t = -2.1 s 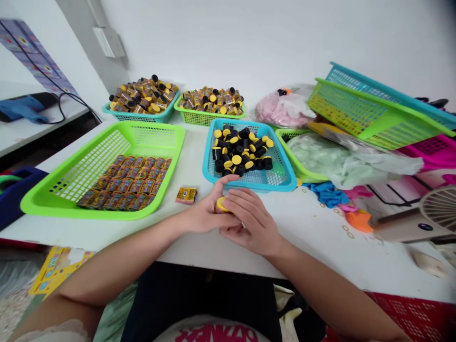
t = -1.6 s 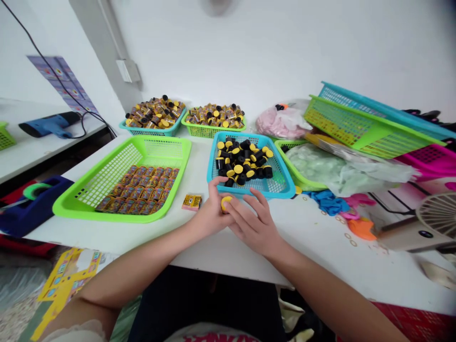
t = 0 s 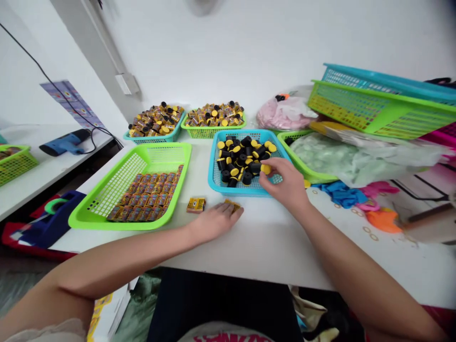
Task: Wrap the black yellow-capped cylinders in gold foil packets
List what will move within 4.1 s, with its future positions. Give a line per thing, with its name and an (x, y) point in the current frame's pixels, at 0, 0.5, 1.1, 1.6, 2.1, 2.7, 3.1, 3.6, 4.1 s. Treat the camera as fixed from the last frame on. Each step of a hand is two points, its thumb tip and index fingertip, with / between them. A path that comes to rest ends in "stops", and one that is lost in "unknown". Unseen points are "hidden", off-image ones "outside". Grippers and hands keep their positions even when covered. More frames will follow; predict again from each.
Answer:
black yellow-capped cylinder: (266, 170) (269, 174) (260, 189) (250, 200) (249, 206) (240, 199) (235, 208) (237, 205) (232, 208)
gold foil packet: (232, 206) (234, 204) (244, 203) (239, 202) (239, 209) (237, 202) (233, 210) (235, 208) (229, 210)
left hand: (230, 218)/(240, 211) (225, 215)/(242, 212) (242, 204)/(245, 189) (248, 213)/(241, 180) (248, 220)/(242, 179) (248, 208)/(226, 174) (249, 219)/(244, 186) (251, 215)/(240, 184) (247, 217)/(243, 185)
right hand: (264, 172)/(260, 163) (266, 179)/(260, 169) (266, 189)/(259, 177) (254, 207)/(249, 193) (256, 215)/(247, 197) (240, 212)/(237, 191) (235, 221)/(233, 202) (233, 219)/(232, 200) (232, 223)/(229, 203)

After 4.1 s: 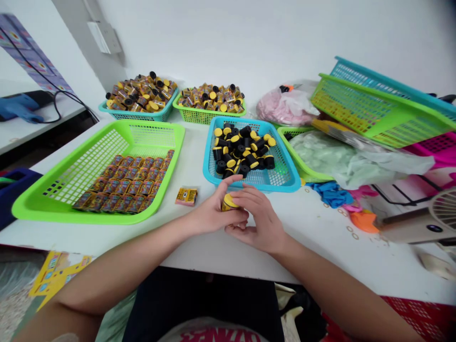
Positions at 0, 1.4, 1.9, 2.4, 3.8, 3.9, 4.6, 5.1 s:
black yellow-capped cylinder: (230, 203) (163, 150) stops
black yellow-capped cylinder: hidden (258, 164) hidden hidden (245, 200) (245, 200) (240, 192) (239, 193)
gold foil packet: (229, 207) (163, 151) hidden hidden (163, 153) stops
gold foil packet: hidden (226, 205) (226, 205) (225, 200) (236, 201) (235, 201) (239, 197) (239, 195)
left hand: (248, 215)/(243, 179) (171, 149)/(166, 147) (212, 186)/(219, 184) (223, 208)/(219, 210) (244, 210)/(244, 186) (243, 210)/(245, 186) (249, 203)/(220, 157) (248, 203)/(237, 168)
right hand: (229, 220)/(231, 199) (248, 169)/(246, 166) unknown

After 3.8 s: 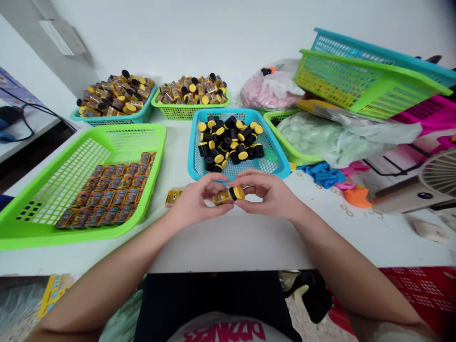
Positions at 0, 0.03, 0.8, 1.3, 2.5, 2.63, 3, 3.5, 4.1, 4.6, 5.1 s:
black yellow-capped cylinder: (232, 195) (232, 195) (225, 188) (223, 189) (129, 155) (131, 156) (136, 157) stops
black yellow-capped cylinder: hidden hidden hidden hidden (270, 155) (268, 162) (261, 156) (259, 158) (240, 185) (239, 192) (238, 192)
gold foil packet: (222, 198) (222, 198) (224, 193) (224, 192) (129, 157) (131, 157) (136, 157) stops
gold foil packet: hidden hidden hidden hidden (214, 198) (214, 198) (220, 196) (218, 196) (225, 198) (220, 198) (212, 196)
left hand: (232, 205)/(230, 181) (232, 206)/(231, 180) (233, 199)/(202, 154) (233, 199)/(220, 163) (139, 150)/(136, 149) (140, 141)/(144, 136) (213, 209)/(226, 203) (207, 208)/(227, 196) (222, 198)/(213, 162) (222, 199)/(209, 160) (225, 198)/(215, 179)
right hand: (238, 204)/(231, 187) (238, 205)/(231, 187) (226, 204)/(219, 183) (227, 203)/(220, 188) (260, 154)/(268, 144) (260, 159)/(271, 143) (256, 164)/(263, 151) (257, 166)/(260, 151) (246, 185)/(244, 174) (242, 194)/(238, 181) (246, 190)/(241, 180)

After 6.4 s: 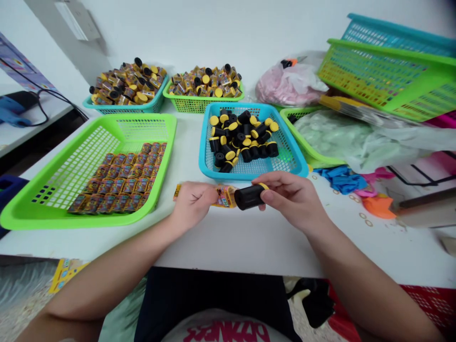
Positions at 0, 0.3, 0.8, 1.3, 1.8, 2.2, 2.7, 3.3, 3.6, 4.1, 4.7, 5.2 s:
black yellow-capped cylinder: (251, 197) (249, 196) (234, 201) (227, 198) (223, 203) (146, 153) (135, 138) (126, 140) (196, 133) (268, 175) (252, 174) (134, 141)
black yellow-capped cylinder: hidden hidden hidden hidden hidden hidden (271, 145) (297, 142) (278, 180) (305, 204) (299, 203) (289, 165)
gold foil packet: (224, 197) (226, 197) (227, 202) (226, 204) (223, 207) (144, 159) (135, 139) (126, 141) (196, 136) (268, 177) (252, 177) (135, 142)
left hand: (223, 191)/(207, 210) (226, 192)/(211, 214) (240, 211)/(246, 174) (242, 205)/(208, 151) (244, 218)/(235, 160) (158, 162)/(145, 155) (141, 134)/(133, 134) (143, 133)/(134, 135) (198, 119)/(193, 121) (302, 185)/(270, 157) (270, 174)/(253, 158) (141, 137)/(133, 136)
right hand: (261, 193)/(256, 184) (255, 194)/(253, 185) (241, 211)/(237, 193) (230, 222)/(230, 191) (229, 220)/(221, 204) (253, 154)/(252, 145) (269, 151)/(263, 138) (297, 143)/(297, 132) (261, 181)/(271, 170) (264, 196)/(281, 186) (268, 195)/(279, 187) (290, 155)/(284, 142)

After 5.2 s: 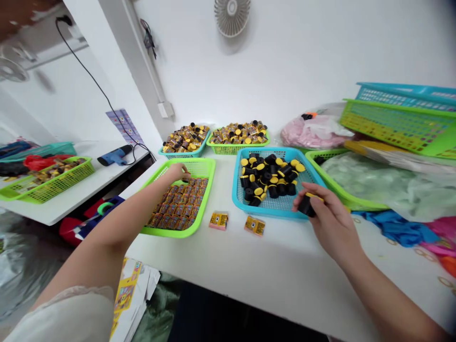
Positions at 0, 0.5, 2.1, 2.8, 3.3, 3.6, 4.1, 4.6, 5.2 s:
black yellow-capped cylinder: (310, 204) (319, 198) (302, 207) (285, 214) (272, 222) (268, 228) (260, 215) (260, 228) (183, 174)
gold foil packet: (254, 225) (254, 225) hidden (264, 225) (259, 224) (259, 230) (257, 220) (260, 234) (183, 177)
left hand: (191, 174)/(186, 174) (221, 195)/(225, 190) unknown
right hand: (310, 196)/(303, 184) (325, 190)/(318, 180) (309, 202)/(296, 192) (295, 212)/(290, 203) (277, 231)/(272, 216) (273, 240)/(268, 220) (262, 239)/(266, 212) (265, 239)/(260, 223) (252, 196)/(251, 187)

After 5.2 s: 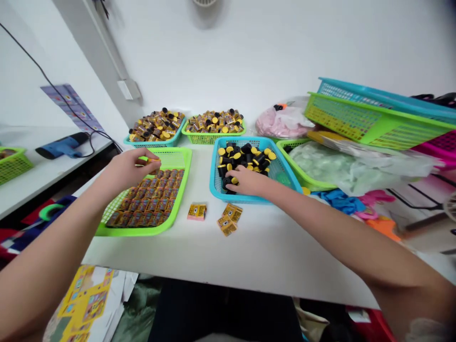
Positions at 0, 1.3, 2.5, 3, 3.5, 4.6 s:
black yellow-capped cylinder: (153, 165) (152, 171) (160, 176) stops
black yellow-capped cylinder: (232, 181) (268, 180) (264, 188) (257, 206) (249, 212) (240, 209)
gold foil packet: (153, 168) (152, 172) (160, 176) stops
gold foil packet: (233, 212) (233, 212) (238, 201) (238, 214) stops
left hand: (162, 164)/(157, 165) (163, 154)/(157, 144) (247, 206)/(243, 191) (240, 219)/(237, 191) (246, 222)/(233, 182) (249, 217)/(224, 180)
right hand: (230, 184)/(229, 176) (271, 188)/(273, 175) (268, 195)/(268, 182) (264, 201)/(255, 194) (254, 221)/(249, 206) (239, 220)/(235, 203)

